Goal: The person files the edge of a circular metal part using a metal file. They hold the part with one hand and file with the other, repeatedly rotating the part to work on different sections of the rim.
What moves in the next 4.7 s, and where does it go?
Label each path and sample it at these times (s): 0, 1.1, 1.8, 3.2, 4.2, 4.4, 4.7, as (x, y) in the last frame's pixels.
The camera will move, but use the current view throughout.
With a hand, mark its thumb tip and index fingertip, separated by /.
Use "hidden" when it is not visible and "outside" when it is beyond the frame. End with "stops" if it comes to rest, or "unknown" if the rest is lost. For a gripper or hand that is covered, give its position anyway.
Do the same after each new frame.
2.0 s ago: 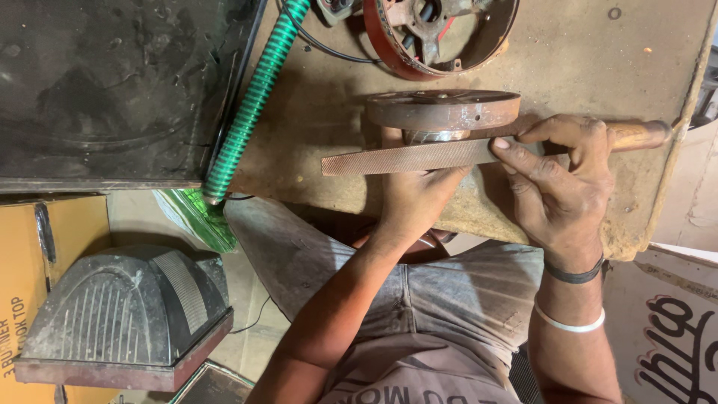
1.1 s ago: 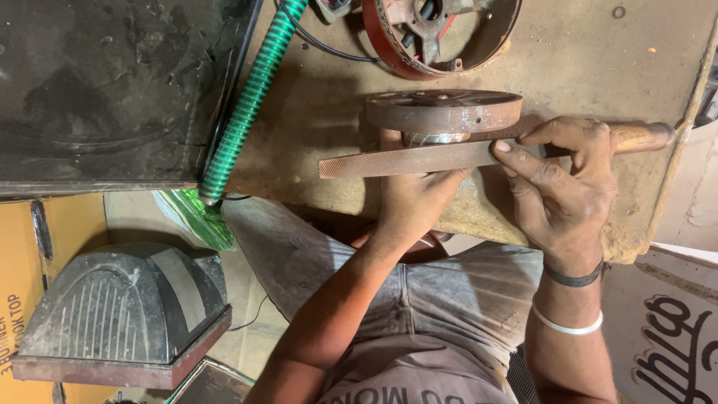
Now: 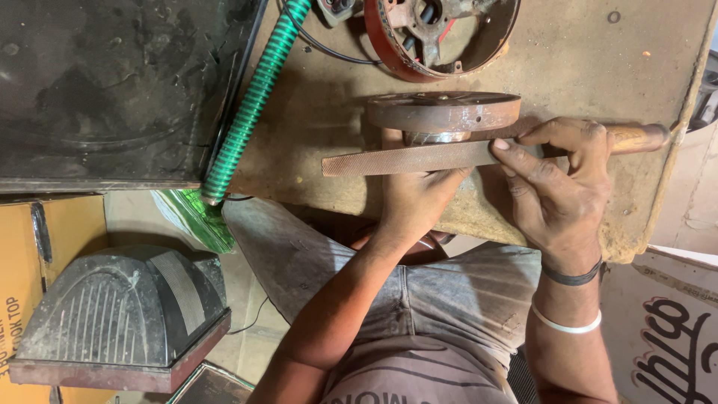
flat metal file with wooden handle: (477, 154) (510, 146) (462, 147) (502, 144) (485, 145) (483, 150) (456, 157)
left hand: (473, 159)/(429, 113) (477, 157)/(466, 134) (478, 157)/(471, 140) (478, 161)/(477, 144) (480, 161)/(476, 142) (477, 160)/(471, 143) (483, 162)/(480, 144)
right hand: (501, 157)/(501, 143) (525, 159)/(520, 144) (501, 157)/(487, 146) (512, 154)/(512, 140) (500, 158)/(495, 146) (503, 162)/(500, 150) (505, 157)/(491, 147)

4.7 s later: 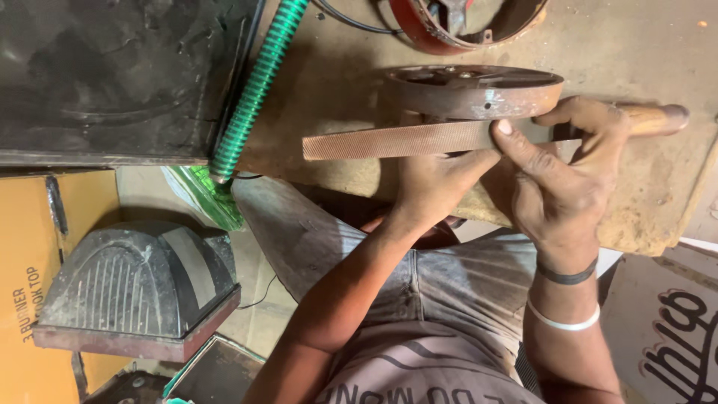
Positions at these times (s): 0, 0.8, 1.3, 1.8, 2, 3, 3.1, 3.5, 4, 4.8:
flat metal file with wooden handle: (473, 136) (485, 141) (520, 126) (534, 107) (480, 95) (457, 119) (446, 116) (451, 107) (458, 110) (453, 116)
rusty round motor cover with rotor and shaft: (471, 103) (476, 106) (474, 102) (450, 75) (455, 59) (457, 87) (453, 83) (464, 74) (463, 80) (464, 87)
left hand: (503, 141)/(500, 121) (506, 144)/(500, 126) (506, 141)/(505, 119) (422, 123)/(467, 98) (412, 109)/(476, 109) (411, 97)/(467, 122) (406, 86)/(458, 123) (433, 96)/(464, 109) (431, 103)/(477, 123) (445, 107)/(478, 130)
right hand: (527, 135)/(513, 124) (522, 138)/(524, 125) (548, 139)/(542, 125) (557, 113)/(545, 100) (541, 121)/(526, 103) (516, 126)/(492, 115) (510, 127)/(485, 116) (515, 128)/(497, 116) (539, 119)/(507, 117) (528, 127)/(502, 120)

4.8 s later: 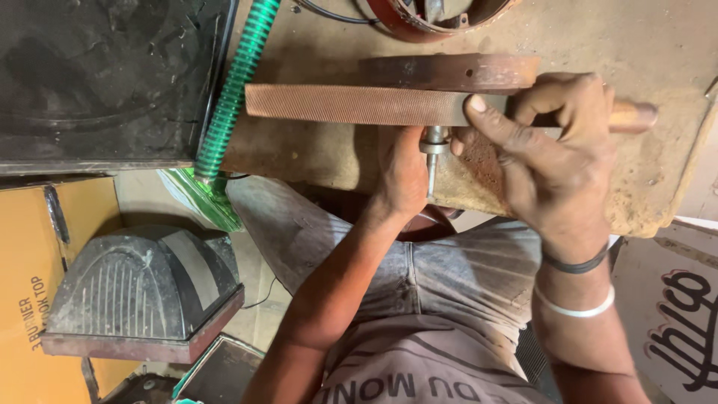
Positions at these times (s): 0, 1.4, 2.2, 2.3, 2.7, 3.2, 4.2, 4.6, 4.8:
flat metal file with wooden handle: (438, 109) (510, 124) (519, 117) (487, 114) (498, 127) (533, 125) (472, 102) (482, 98) (539, 93)
rusty round motor cover with rotor and shaft: (447, 79) (455, 93) (457, 88) (472, 80) (457, 87) (472, 84) (469, 72) (473, 68) (464, 66)
left hand: (428, 100)/(464, 122) (429, 117)/(458, 128) (425, 110)/(462, 119) (441, 105)/(467, 131) (409, 99)/(436, 89) (412, 98)/(449, 102) (431, 101)/(463, 108) (425, 102)/(467, 102) (417, 104)/(465, 94)
right hand: (514, 117)/(486, 111) (529, 122)/(519, 108) (541, 126)/(531, 113) (533, 127)/(518, 117) (524, 145)/(520, 132) (552, 138)/(558, 128) (533, 116)/(514, 104) (547, 117)/(529, 108) (573, 107)/(553, 93)

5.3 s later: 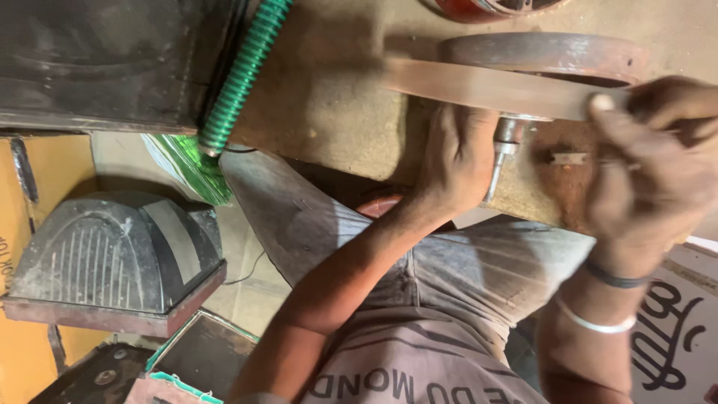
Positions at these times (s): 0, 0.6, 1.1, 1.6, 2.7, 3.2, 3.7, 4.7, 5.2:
flat metal file with wooden handle: (567, 100) (539, 106) (586, 112) (518, 103) (590, 108) (596, 106) (567, 106) (538, 120) (588, 122)
rusty round motor cover with rotor and shaft: (534, 62) (517, 70) (529, 70) (522, 72) (496, 67) (498, 73) (503, 79) (502, 86) (490, 88)
left hand: (483, 95)/(506, 114) (473, 97)/(499, 118) (483, 97)/(504, 110) (472, 96)/(497, 107) (454, 88)/(496, 101) (455, 100)/(501, 102) (451, 107)/(495, 125) (450, 103)/(490, 117) (446, 101)/(474, 104)
right hand: (579, 123)/(573, 111) (572, 136)/(571, 125) (579, 129)/(578, 117) (578, 124)/(571, 108) (623, 119)/(607, 105) (611, 116)/(606, 103) (590, 123)/(591, 106) (586, 131)/(580, 119) (599, 133)/(603, 115)

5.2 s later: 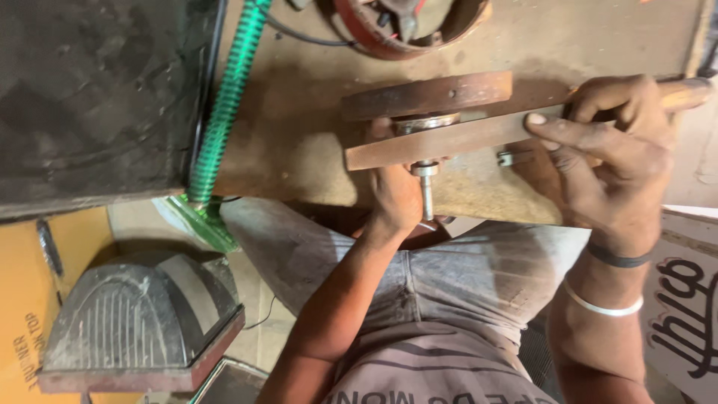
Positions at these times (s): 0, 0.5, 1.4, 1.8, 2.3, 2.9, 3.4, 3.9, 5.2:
flat metal file with wooden handle: (509, 128) (475, 153) (504, 182) (492, 195) (501, 186) (499, 186) (496, 191) (498, 190) (426, 136)
rusty round motor cover with rotor and shaft: (427, 109) (387, 126) (391, 128) (393, 129) (427, 109) (433, 108) (452, 129) (451, 127) (428, 98)
left hand: (390, 127)/(418, 125) (410, 145)/(376, 121) unknown
right hand: (522, 136)/(518, 121) (507, 155)/(515, 133) (512, 197)/(511, 182) (519, 196)/(532, 187) (515, 174)/(533, 163) (509, 171)/(531, 161) (515, 171)/(527, 165) (516, 173)/(530, 164) (460, 167)/(444, 138)

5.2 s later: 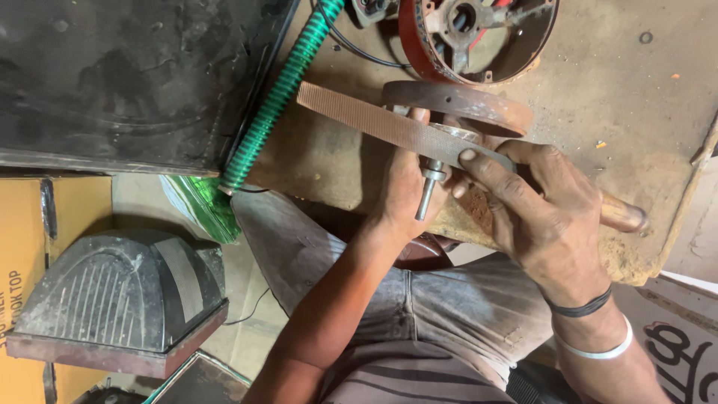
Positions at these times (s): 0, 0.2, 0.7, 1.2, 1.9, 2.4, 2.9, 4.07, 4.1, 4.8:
flat metal file with wooden handle: (451, 149) (447, 142) (570, 171) (538, 166) (555, 171) (482, 156) (497, 178) (497, 202) (474, 197) (453, 175)
rusty round motor cover with rotor and shaft: (454, 118) (459, 118) (444, 126) (430, 119) (440, 121) (429, 128) (395, 130) (400, 152) (400, 153) (404, 139)
left hand: (414, 115)/(455, 127) (419, 116)/(457, 129) (406, 115)/(460, 129) (394, 117)/(435, 137) (396, 110)/(447, 129) (396, 122)/(445, 127) (368, 123)/(394, 127) (374, 142)/(402, 131) (375, 141)/(400, 131) (377, 126)/(413, 131)
right hand: (476, 184)/(468, 154) (498, 175)/(468, 148) (597, 188)/(571, 168) (575, 185)/(542, 168) (577, 190)/(553, 166) (532, 211)/(512, 163) (563, 225)/(543, 194) (573, 218)/(554, 208) (562, 216)/(537, 205) (543, 224)/(504, 184)

